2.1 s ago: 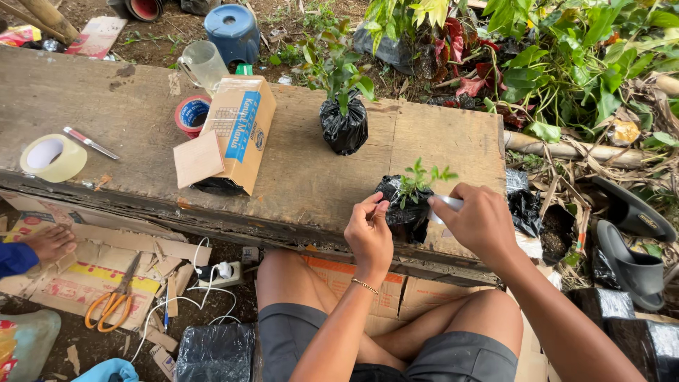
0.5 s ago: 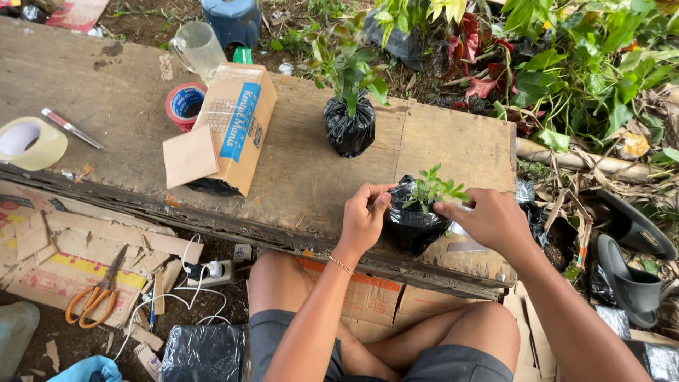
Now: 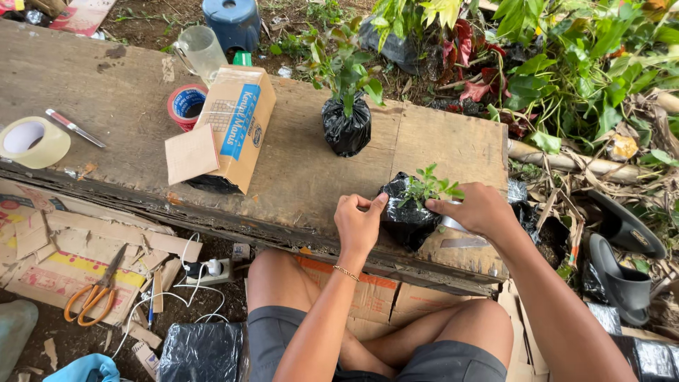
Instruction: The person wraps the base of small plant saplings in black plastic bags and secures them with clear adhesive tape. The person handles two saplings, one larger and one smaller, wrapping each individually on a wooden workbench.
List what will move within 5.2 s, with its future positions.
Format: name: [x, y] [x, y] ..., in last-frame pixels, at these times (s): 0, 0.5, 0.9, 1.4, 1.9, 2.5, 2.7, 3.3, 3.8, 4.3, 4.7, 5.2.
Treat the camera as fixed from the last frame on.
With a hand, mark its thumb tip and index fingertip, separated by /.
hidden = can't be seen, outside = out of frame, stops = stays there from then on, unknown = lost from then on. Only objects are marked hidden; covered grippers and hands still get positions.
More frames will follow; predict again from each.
small sapling in black plastic bag: [410, 212] [408, 212] [413, 206] [420, 197] [412, 206] [412, 206] [412, 206] [412, 206] [412, 206] [406, 205] [410, 207] [418, 210]
whitish tape roll with red-printed core: [454, 221] [454, 228] [452, 236] [405, 247] [405, 257] [399, 262] [402, 261] [403, 262] [400, 263] [396, 259] [364, 289] [384, 300]
thin metal cutter blade: [464, 242] [464, 242] [464, 242] [464, 242] [464, 242] [453, 245] [461, 235] [464, 243] [469, 253] [497, 269] stops
left hand: [384, 196]/[369, 209] [375, 195]/[376, 207] [421, 224]/[383, 182] [419, 219]/[421, 160] [399, 228]/[374, 205] [401, 246]/[401, 240] [405, 254]/[406, 233] [407, 244]/[406, 236] [407, 256]/[408, 237] [401, 248]/[402, 236] [376, 271]/[383, 269] [377, 286]/[376, 273]
right hand: [428, 207]/[452, 204] [425, 206]/[450, 201] [424, 207]/[450, 219] [400, 250]/[401, 245] [421, 253]/[420, 254] [457, 246]/[465, 240] [459, 239]/[465, 229] [440, 250]/[424, 235] [451, 233]/[455, 215] [396, 228]/[439, 176] [396, 231]/[450, 174] [407, 252]/[457, 242]

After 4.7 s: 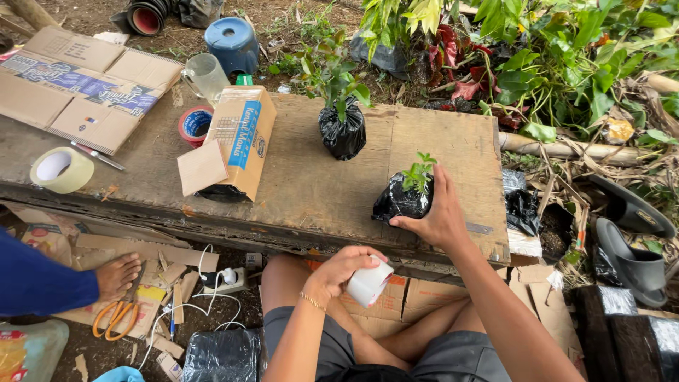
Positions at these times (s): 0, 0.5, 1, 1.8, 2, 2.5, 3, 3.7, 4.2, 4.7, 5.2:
small sapling in black plastic bag: [404, 197] [411, 198] [411, 198] [411, 198] [411, 198] [411, 198] [413, 194] [414, 194] [412, 192] [412, 187] [425, 186]
whitish tape roll with red-printed core: [369, 280] [389, 290] [412, 256] [451, 251] [453, 228] [456, 210] [458, 208] [458, 212] [454, 213] [438, 222] [416, 224]
left hand: [378, 262]/[386, 261] [381, 277]/[380, 265] [389, 244]/[388, 239] [386, 222]/[387, 226] [382, 201]/[382, 209] [393, 186]/[384, 200] [394, 181]/[386, 195] [398, 181]/[384, 200] [374, 178]/[368, 179] [419, 193]/[390, 160] [429, 193]/[422, 154]
right hand: [394, 222]/[439, 164] [405, 240]/[450, 225] [423, 287]/[424, 253] [434, 266]/[460, 239] [453, 225]/[455, 210] [448, 208]/[453, 193] [451, 202]/[456, 189] [453, 202]/[456, 192] [447, 202]/[455, 194] [443, 214]/[448, 201] [405, 240]/[408, 237]

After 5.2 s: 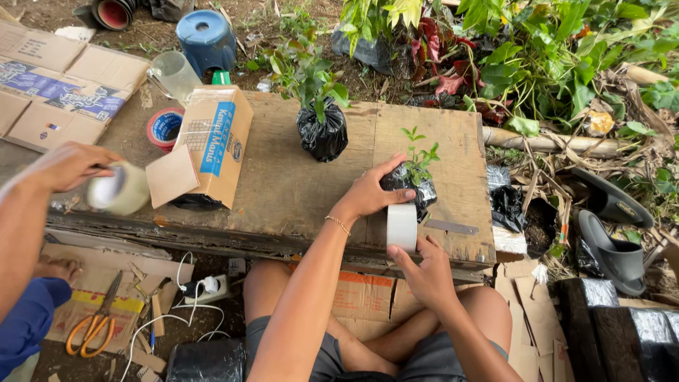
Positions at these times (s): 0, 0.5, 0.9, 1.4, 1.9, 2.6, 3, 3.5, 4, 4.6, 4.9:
small sapling in black plastic bag: [410, 191] [410, 191] [405, 189] [405, 189] [405, 189] [405, 189] [405, 189] [405, 189] [401, 191] [399, 195] [392, 197]
whitish tape roll with red-printed core: [401, 230] [406, 242] [406, 239] [401, 249] [403, 244] [404, 248] [393, 245] [384, 249] [371, 263] [357, 283] [370, 273]
thin metal cutter blade: [450, 227] [450, 227] [450, 227] [443, 225] [427, 211] [428, 228] [429, 235] hidden hidden [453, 246] [453, 246]
left hand: [414, 198]/[406, 158] [415, 194]/[407, 157] [411, 229]/[392, 216] [404, 221]/[412, 221] [409, 235]/[413, 221] [407, 230]/[411, 222] [402, 236]/[411, 226] [394, 239]/[403, 227] [376, 253]/[390, 242] [363, 274]/[359, 254] [368, 270]/[366, 247]
right hand: [390, 247]/[393, 243] [407, 235]/[402, 247] [413, 252]/[412, 244] [453, 233]/[461, 226] [451, 216]/[442, 209] [427, 227]/[413, 214] [442, 235]/[438, 227] [407, 204]/[450, 169] [384, 203]/[434, 169] [390, 227]/[428, 210] [401, 243]/[402, 229]

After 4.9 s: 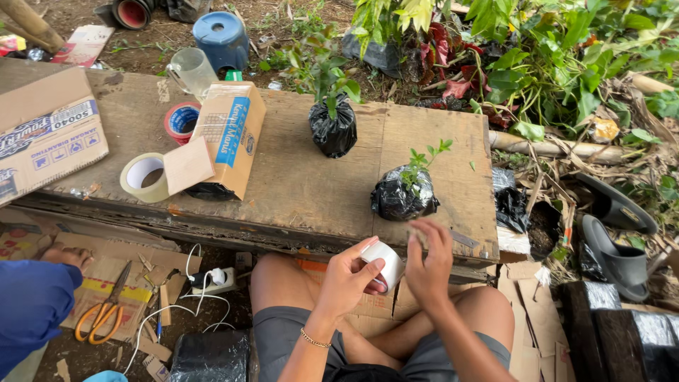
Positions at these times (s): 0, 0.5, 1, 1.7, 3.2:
whitish tape roll with red-printed core: [381, 266] [376, 274] [378, 276] [372, 281] [386, 289]
left hand: [380, 262]/[377, 241] [372, 265]/[371, 248] [375, 267]/[375, 250] [369, 268]/[370, 253] [388, 289]/[385, 263]
right hand: [412, 238]/[413, 225] [420, 211]/[415, 193] [421, 212]/[417, 194] [423, 203]/[419, 190] [425, 205]/[420, 184]

